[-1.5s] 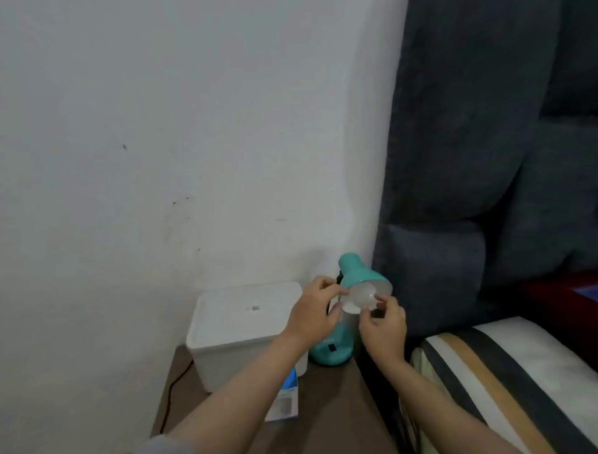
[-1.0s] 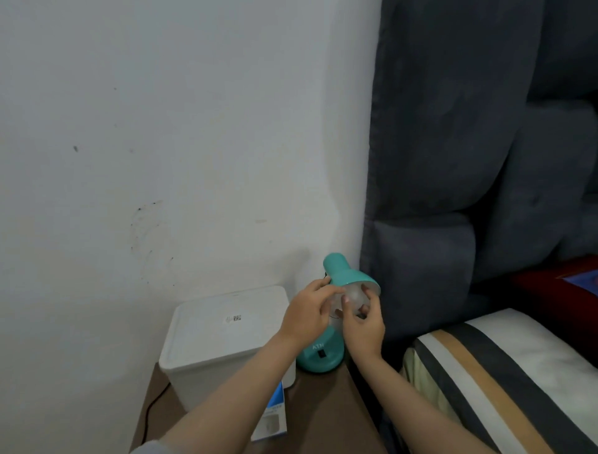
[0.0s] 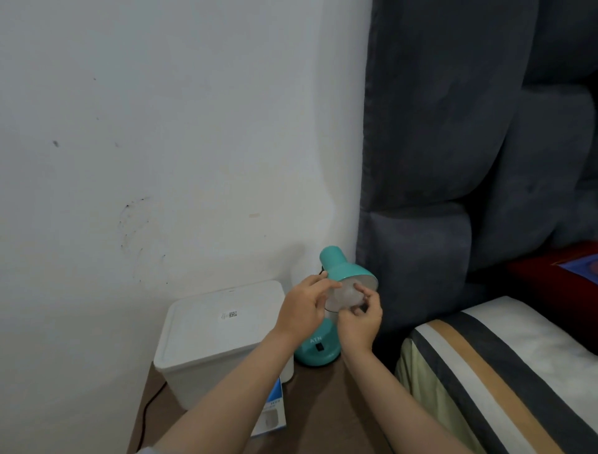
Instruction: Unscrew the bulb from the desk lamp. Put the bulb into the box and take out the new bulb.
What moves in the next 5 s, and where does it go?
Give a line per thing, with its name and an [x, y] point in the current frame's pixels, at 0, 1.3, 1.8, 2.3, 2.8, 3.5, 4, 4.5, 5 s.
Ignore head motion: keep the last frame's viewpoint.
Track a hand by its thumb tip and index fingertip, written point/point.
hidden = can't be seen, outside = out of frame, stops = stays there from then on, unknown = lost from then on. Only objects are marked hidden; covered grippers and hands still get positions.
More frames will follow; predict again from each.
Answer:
white light bulb: [349, 295] [353, 291] [354, 291] [352, 291] [352, 291] [351, 293] [356, 301] [337, 382] [313, 397]
blue and white bulb box: [272, 408] [272, 408] [272, 408] [272, 408] [272, 408] [272, 408] [272, 402] [272, 396] [267, 395]
left hand: [324, 293]/[339, 283] [324, 293]/[339, 281] [324, 293]/[341, 282] [324, 293]/[340, 281] [325, 292]/[340, 282] [326, 290]/[340, 283] [323, 295]/[340, 282] [274, 385]/[272, 363] [263, 402]/[250, 383]
right hand: [339, 306]/[351, 285] [348, 285]/[364, 288] [346, 284]/[364, 284] [350, 288]/[364, 290] [348, 288]/[364, 288] [338, 290]/[354, 286] [347, 301]/[367, 292] [325, 390]/[343, 371] [300, 402]/[315, 388]

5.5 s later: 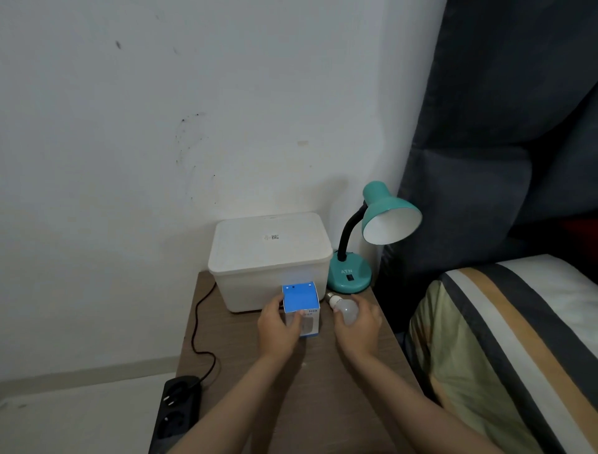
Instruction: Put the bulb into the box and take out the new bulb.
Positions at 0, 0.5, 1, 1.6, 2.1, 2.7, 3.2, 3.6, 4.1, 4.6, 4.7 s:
white light bulb: hidden hidden hidden hidden hidden hidden [301, 298] [300, 311] [298, 312] [300, 308] [307, 300]
blue and white bulb box: [302, 308] [301, 309] [301, 309] [301, 308] [299, 309] [300, 308] [301, 310] [300, 323] [299, 331] stops
left hand: [299, 311]/[286, 296] [298, 311]/[288, 297] [298, 310]/[288, 297] [296, 310]/[286, 293] [296, 309]/[286, 292] [294, 303]/[286, 289] [298, 298]/[289, 289] [301, 324]/[284, 286] stops
right hand: [336, 311]/[350, 298] [313, 310]/[314, 298] [314, 309]/[316, 294] [312, 308]/[317, 295] [311, 308]/[316, 293] [311, 309]/[315, 293] [313, 296]/[313, 277] [313, 299]/[310, 270] [294, 319]/[302, 298] [296, 317]/[305, 293] [301, 308]/[309, 283]

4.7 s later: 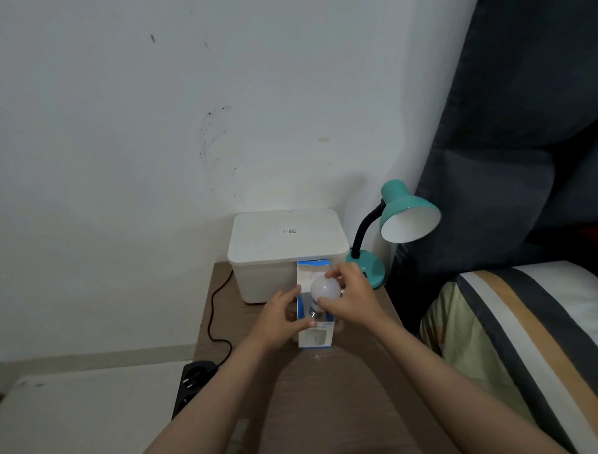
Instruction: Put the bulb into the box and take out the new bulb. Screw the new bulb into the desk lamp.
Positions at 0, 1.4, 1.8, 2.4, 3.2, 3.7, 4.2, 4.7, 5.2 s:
white light bulb: [324, 293] [343, 317] [342, 317] [411, 281] [416, 233] [409, 226] [411, 225] stops
blue and white bulb box: [316, 326] [314, 317] [314, 317] [327, 314] stops
left hand: [316, 320]/[299, 281] [315, 317]/[300, 296] [315, 319]/[305, 305] [345, 283]/[335, 263] [382, 225]/[399, 213] [380, 222]/[400, 213] [381, 224]/[402, 214] stops
right hand: [318, 301]/[326, 277] [321, 315]/[324, 308] [320, 315]/[322, 311] [409, 272]/[418, 268] [399, 241]/[425, 225] [394, 234]/[417, 220] [397, 231]/[420, 219] [401, 231]/[420, 219] [408, 229]/[425, 223]

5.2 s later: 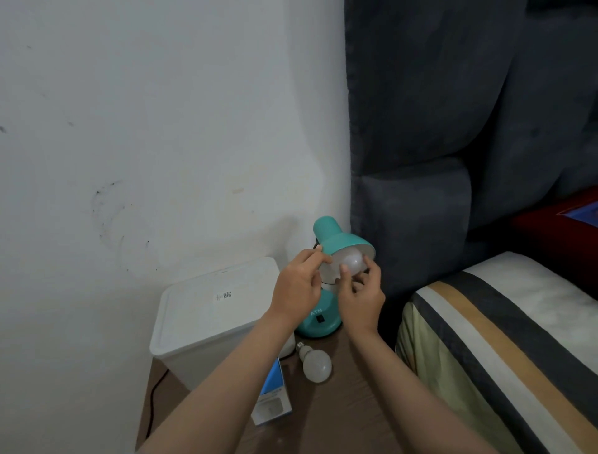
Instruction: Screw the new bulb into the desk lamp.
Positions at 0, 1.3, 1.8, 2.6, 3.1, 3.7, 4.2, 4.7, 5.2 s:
right hand: [343, 268]/[360, 256] [338, 271]/[350, 253] [337, 272]/[354, 249] [338, 268]/[360, 254] [340, 264]/[362, 253] [338, 270]/[359, 253] [337, 266]/[357, 252] [331, 275]/[351, 253] [338, 265]/[359, 251]

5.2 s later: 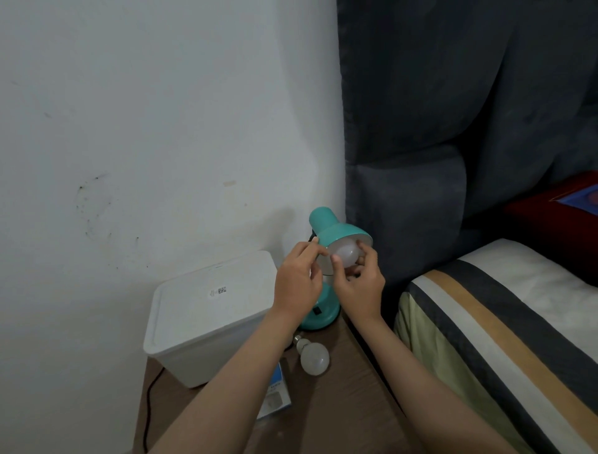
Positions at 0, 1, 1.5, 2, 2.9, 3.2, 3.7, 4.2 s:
right hand: [334, 256]/[355, 242] [331, 269]/[349, 242] [331, 264]/[352, 240] [334, 257]/[352, 241] [333, 264]/[342, 245] [334, 269]/[335, 247] [331, 265]/[346, 244] [331, 263]/[358, 242]

